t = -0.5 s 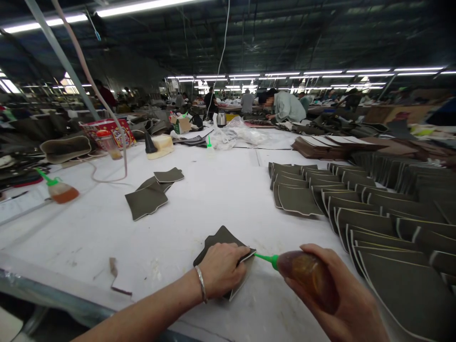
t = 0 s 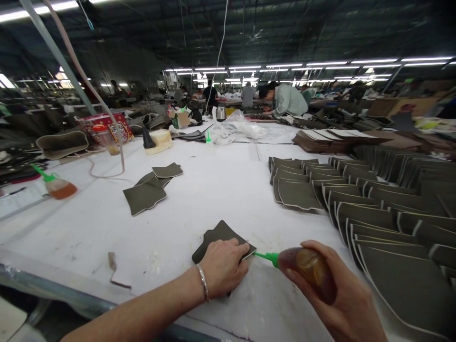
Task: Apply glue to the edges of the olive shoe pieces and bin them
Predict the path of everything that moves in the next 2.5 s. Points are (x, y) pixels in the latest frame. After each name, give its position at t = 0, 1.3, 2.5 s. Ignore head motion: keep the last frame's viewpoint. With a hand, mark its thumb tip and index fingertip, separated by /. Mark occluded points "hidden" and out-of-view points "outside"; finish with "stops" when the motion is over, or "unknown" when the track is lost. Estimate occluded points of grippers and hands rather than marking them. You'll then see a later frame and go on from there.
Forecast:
amber glue bottle with green nozzle: (304, 270) (303, 284) (311, 272)
left hand: (244, 261)/(250, 255) (243, 261)/(251, 245) (243, 261)/(250, 245)
right hand: (293, 268)/(302, 246) (296, 279)/(300, 260) (302, 270)/(310, 251)

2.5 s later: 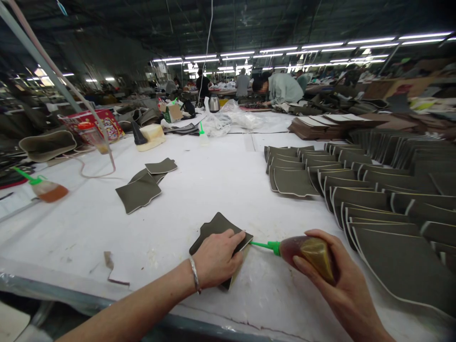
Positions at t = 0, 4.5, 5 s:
olive shoe piece: (221, 241) (300, 186) (300, 186)
olive shoe piece: hidden (255, 219) (273, 243)
left hand: (240, 250)/(247, 235) (265, 230)/(247, 205) (299, 280)/(297, 246)

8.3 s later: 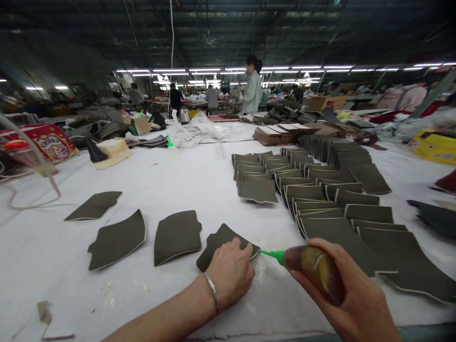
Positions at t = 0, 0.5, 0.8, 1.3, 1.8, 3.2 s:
amber glue bottle with green nozzle: (311, 269) (311, 269) (312, 268) (310, 280) (308, 294) (319, 272)
left hand: (247, 262)/(250, 257) (248, 265)/(252, 257) (248, 266)/(254, 251) stops
right hand: (298, 269)/(307, 246) (299, 261)/(308, 244) (300, 263)/(307, 246) (299, 279)/(303, 258) (301, 286)/(303, 264) (310, 273)/(317, 252)

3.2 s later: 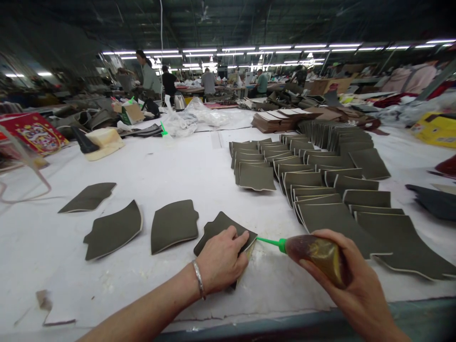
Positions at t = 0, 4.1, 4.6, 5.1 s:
amber glue bottle with green nozzle: (315, 256) hidden hidden (273, 254)
olive shoe piece: (225, 242) (255, 178) stops
olive shoe piece: (174, 225) (171, 225) (180, 246) (178, 242)
left hand: (243, 252)/(250, 237) (140, 230)/(156, 201) (196, 264)/(197, 246) (193, 255)/(200, 238)

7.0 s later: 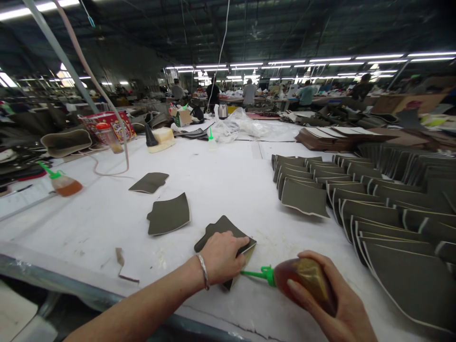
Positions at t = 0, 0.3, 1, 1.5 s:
amber glue bottle with green nozzle: (303, 283) (301, 289) (297, 296) (301, 286)
right hand: (297, 271)/(303, 256) (294, 278)/(299, 261) (292, 289)/(297, 267) (295, 280)/(301, 261)

